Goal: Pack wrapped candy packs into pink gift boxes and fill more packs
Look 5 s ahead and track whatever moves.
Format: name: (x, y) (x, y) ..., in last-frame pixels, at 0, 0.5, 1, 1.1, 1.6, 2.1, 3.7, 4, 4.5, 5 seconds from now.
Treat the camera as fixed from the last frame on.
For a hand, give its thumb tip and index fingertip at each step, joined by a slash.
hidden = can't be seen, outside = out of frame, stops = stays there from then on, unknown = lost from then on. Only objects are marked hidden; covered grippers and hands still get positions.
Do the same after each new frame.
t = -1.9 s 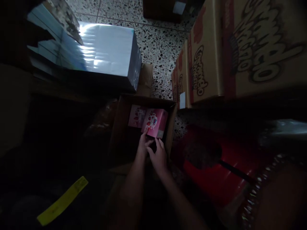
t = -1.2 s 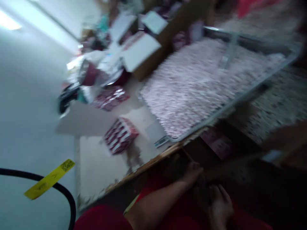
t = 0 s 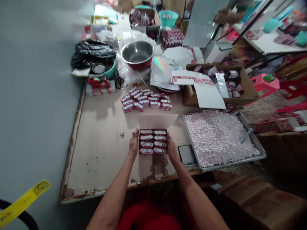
pink strawberry gift box: (153, 141) (153, 142) (154, 147) (154, 148) (154, 141) (153, 141) (157, 141) (157, 140) (150, 140) (191, 202)
left hand: (136, 133)/(138, 130) (143, 137)/(139, 131) (144, 140)/(147, 137) (149, 150)/(150, 140) (138, 161)/(137, 157) (169, 161)/(166, 155) (149, 156)/(146, 151) (149, 155)/(148, 147) unknown
right hand: (168, 139)/(166, 134) (167, 137)/(169, 131) (167, 141)/(164, 137) (161, 155)/(159, 140) (156, 156)/(149, 139) (157, 154)/(148, 139) (157, 153)/(148, 142) (158, 152)/(149, 143) (164, 143)/(167, 138) (227, 220)/(221, 202)

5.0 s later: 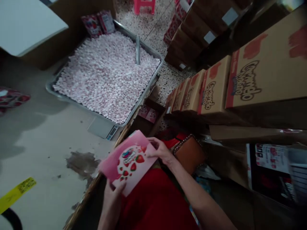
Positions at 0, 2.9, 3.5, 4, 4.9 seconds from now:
pink strawberry gift box: (25, 23) (28, 28) (19, 22) outside hidden
left hand: (124, 176)/(117, 170) outside outside outside unknown

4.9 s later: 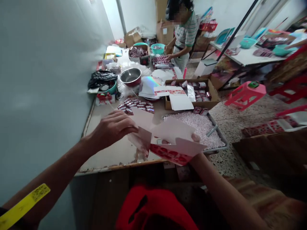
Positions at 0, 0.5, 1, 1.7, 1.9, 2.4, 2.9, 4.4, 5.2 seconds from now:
pink strawberry gift box: (166, 141) (130, 148) (119, 165) (127, 156) (128, 160) (128, 156) (124, 161) (113, 134) (108, 123)
left hand: (138, 130)/(134, 129) (136, 148)/(134, 154) (123, 144)/(120, 150) (124, 155)/(117, 153) (117, 157)/(110, 156) (125, 157)/(126, 151) (122, 160)/(122, 157) (96, 128)/(90, 125) (129, 111)/(131, 109)
right hand: (189, 134)/(166, 133) (132, 134)/(125, 134) (128, 131)/(123, 138) (139, 147)/(138, 140) (137, 149)/(133, 144) (135, 144)/(136, 135) (137, 152)/(129, 152) (117, 144)/(114, 145) (149, 114)/(149, 109)

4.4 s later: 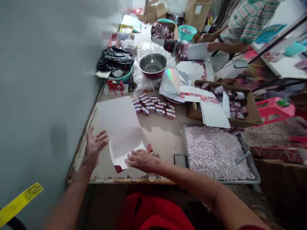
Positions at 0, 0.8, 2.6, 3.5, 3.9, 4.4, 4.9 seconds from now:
pink strawberry gift box: (129, 147) (119, 125) stops
bunch of red foil candy packs: hidden (169, 116) (118, 124) (120, 123) (130, 140) (130, 125) (136, 118)
bunch of red foil candy packs: hidden (142, 111) (151, 113) (162, 137) (118, 143) (124, 135) (124, 127)
left hand: (108, 139)/(97, 128) (145, 112)/(148, 109) (152, 115)/(154, 113) (163, 136)/(160, 129) (120, 144)/(111, 137) (124, 136)/(119, 128) (128, 129)/(120, 123)
right hand: (132, 161)/(128, 162) (167, 119)/(168, 112) (120, 128)/(115, 123) (122, 129)/(118, 118) (132, 144)/(127, 136) (128, 129)/(130, 119) (132, 119)/(138, 115)

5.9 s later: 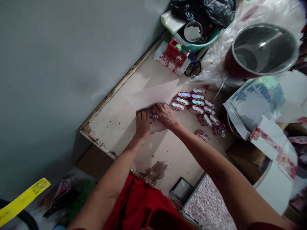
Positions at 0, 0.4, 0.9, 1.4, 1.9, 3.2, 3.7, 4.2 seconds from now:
pink strawberry gift box: (155, 117) (154, 116) (151, 115) (148, 113) (148, 113) (148, 113) (148, 113) (155, 120)
bunch of red foil candy packs: (157, 113) (161, 112) (158, 110) (154, 107) (154, 107) (154, 107) (154, 107) (163, 113)
bunch of red foil candy packs: (148, 116) (148, 112) (144, 111) (139, 110) (139, 110) (139, 110) (139, 110) (148, 113)
bunch of red foil candy packs: (179, 103) (179, 103) (179, 103) (181, 102) (180, 104) (141, 125) (141, 125) (146, 125)
bunch of red foil candy packs: (202, 135) (202, 135) (202, 135) (201, 131) (201, 127) (154, 123) (154, 121) (160, 126)
right hand: (157, 114)/(153, 108) (171, 124)/(168, 117) (176, 131)/(178, 124) (210, 134)/(205, 134) (195, 127)/(211, 118) (152, 131)/(154, 117) (153, 130)/(151, 115) (170, 123)/(168, 115)

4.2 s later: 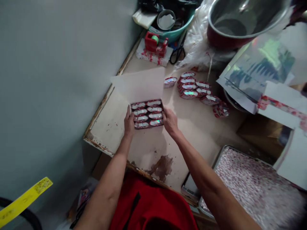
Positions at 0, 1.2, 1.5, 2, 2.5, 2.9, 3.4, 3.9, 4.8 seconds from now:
pink strawberry gift box: (148, 114) (187, 148) (185, 145) (180, 151) (184, 148) stops
bunch of red foil candy packs: (154, 106) (196, 144) (194, 142) hidden hidden hidden hidden hidden hidden
bunch of red foil candy packs: (139, 109) (184, 138) (183, 137) hidden hidden hidden hidden hidden hidden
bunch of red foil candy packs: (141, 121) (175, 148) (175, 148) hidden hidden hidden hidden hidden hidden
bunch of red foil candy packs: (156, 119) (186, 154) (186, 153) hidden hidden hidden hidden hidden hidden
right hand: (163, 114)/(160, 107) (201, 157)/(199, 149) (198, 152)/(208, 138) (172, 167)/(185, 148) (176, 154)/(175, 142) (176, 155)/(178, 141) (175, 154)/(177, 141) (174, 157)/(179, 144) (167, 150)/(165, 149)

